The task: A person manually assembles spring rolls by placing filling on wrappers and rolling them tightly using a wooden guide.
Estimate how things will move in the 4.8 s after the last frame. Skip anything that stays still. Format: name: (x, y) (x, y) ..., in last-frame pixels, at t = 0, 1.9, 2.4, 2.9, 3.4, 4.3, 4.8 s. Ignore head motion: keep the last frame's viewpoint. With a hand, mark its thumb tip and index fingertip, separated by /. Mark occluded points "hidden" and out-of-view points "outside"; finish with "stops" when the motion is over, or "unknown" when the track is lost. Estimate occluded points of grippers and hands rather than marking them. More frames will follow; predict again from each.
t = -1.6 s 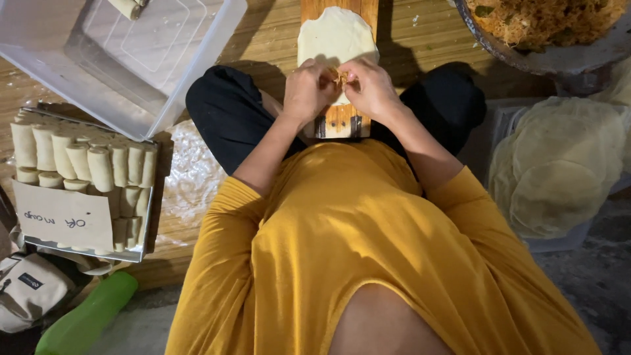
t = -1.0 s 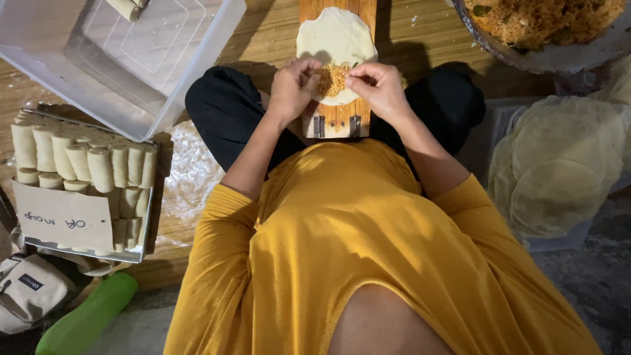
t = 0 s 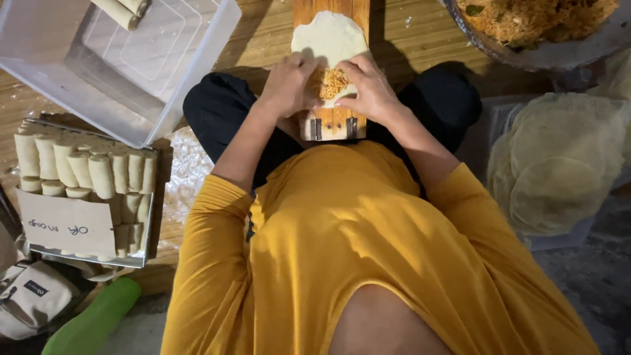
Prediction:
left hand: (317, 103)/(322, 60) (306, 92)/(302, 92) (333, 112)/(325, 110) (341, 109)/(347, 95) (336, 99)/(333, 92) (315, 70)/(314, 63) (347, 105)/(347, 70)
right hand: (341, 104)/(340, 64) outside (334, 84)/(336, 87) (343, 90)/(338, 78) (349, 104)/(351, 86) (351, 64)/(351, 57) (353, 66)/(356, 54)

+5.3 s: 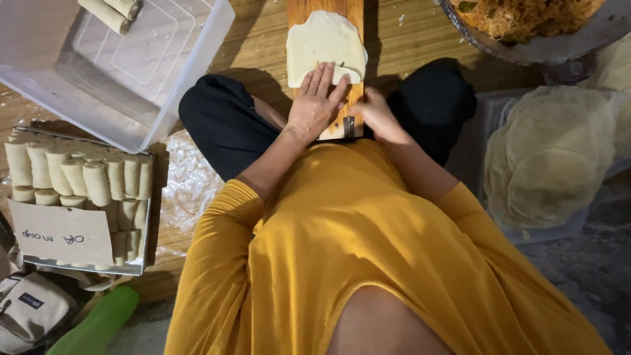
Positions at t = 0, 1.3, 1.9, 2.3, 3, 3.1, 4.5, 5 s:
spring roll wrapper / spring roll: (325, 52) (318, 53) (318, 53) (318, 51) (312, 57) (313, 57) (332, 51) (336, 57)
left hand: (342, 101)/(343, 74) (339, 97)/(330, 67) (331, 96)/(320, 59) (295, 87)/(298, 90) (314, 93)/(311, 83) (314, 93)/(312, 86) (334, 61)/(339, 38) (340, 41)/(344, 28)
right hand: (355, 111)/(351, 97) (360, 63)/(365, 61) (354, 30)/(354, 25) (308, 80)/(309, 82) (312, 51)/(311, 28) (313, 49)/(314, 27) (339, 94)/(336, 79) (341, 91)/(336, 78)

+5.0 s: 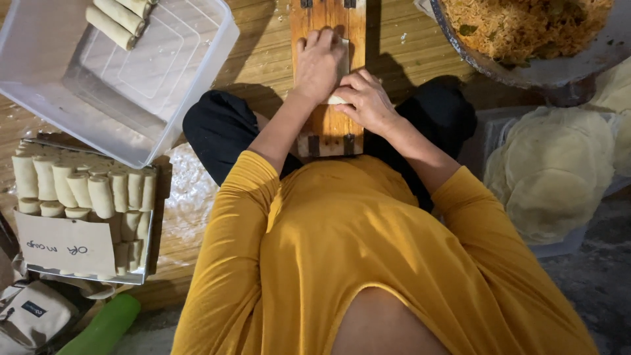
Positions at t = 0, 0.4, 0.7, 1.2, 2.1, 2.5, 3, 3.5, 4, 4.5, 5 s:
spring roll wrapper / spring roll: (335, 75) (329, 67) (327, 67) (327, 63) (331, 56) (330, 42) (327, 67) (318, 70) (305, 83) (108, 68) (68, 17)
left hand: (340, 60)/(343, 49) (323, 105)/(318, 89) (312, 94)/(321, 75) (316, 77)/(312, 71) (315, 68)/(310, 53) (327, 50)/(316, 36) (309, 49)/(306, 55) (313, 91)/(307, 44) (281, 82)/(283, 89) (79, 81)/(92, 82) (31, 13)/(39, 26)
right hand: (339, 106)/(335, 95) (336, 105)/(337, 92) (343, 94)/(336, 89) (336, 81)/(334, 73) (344, 66)/(342, 48) (345, 38)/(339, 31) (336, 58)/(338, 56) (316, 96)/(318, 52) (298, 106)/(292, 88) (235, 129)/(220, 102) (253, 117)/(247, 100)

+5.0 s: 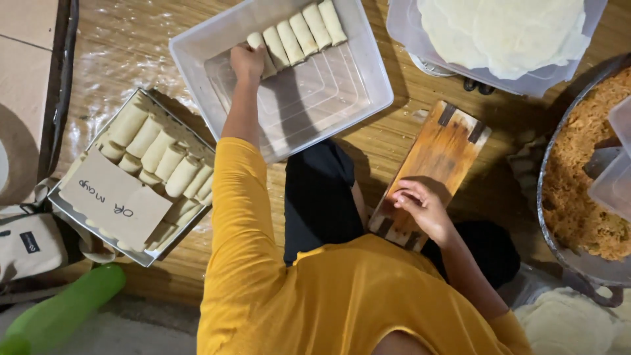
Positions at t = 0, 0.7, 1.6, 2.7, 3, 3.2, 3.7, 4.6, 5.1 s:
spring roll wrapper / spring roll: (262, 55) (259, 75) stops
torn round spring roll wrapper: (488, 25) (488, 25) (488, 25) outside outside outside outside (431, 27) (426, 184)
left hand: (261, 48)/(258, 57) (322, 40)/(323, 26) outside outside outside outside outside outside (472, 168)/(440, 174)
right hand: (401, 200)/(398, 185) (431, 165)/(429, 158) (536, 40)/(537, 32) (533, 40)/(533, 34) (534, 40)/(533, 33) (529, 47)/(530, 40) outside (477, 13)/(476, 14) (472, 175)/(471, 183)

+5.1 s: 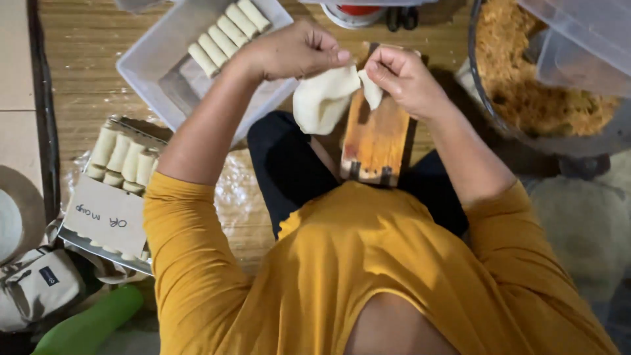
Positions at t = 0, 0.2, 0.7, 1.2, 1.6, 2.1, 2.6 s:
torn round spring roll wrapper: (328, 97) (347, 115) (383, 81) (374, 119) (386, 122) (401, 129) (388, 121)
left hand: (348, 59)/(319, 76) (357, 111)/(349, 106) (361, 89)/(367, 85) (354, 127)/(354, 116) (370, 108)/(384, 89) (393, 129)/(399, 114) (380, 92)/(374, 113)
right hand: (365, 70)/(369, 79) (381, 127)/(380, 106) (403, 95)/(396, 94) (396, 143)/(393, 143) (398, 110)/(391, 111) (416, 118)/(413, 117) (424, 118)/(419, 116)

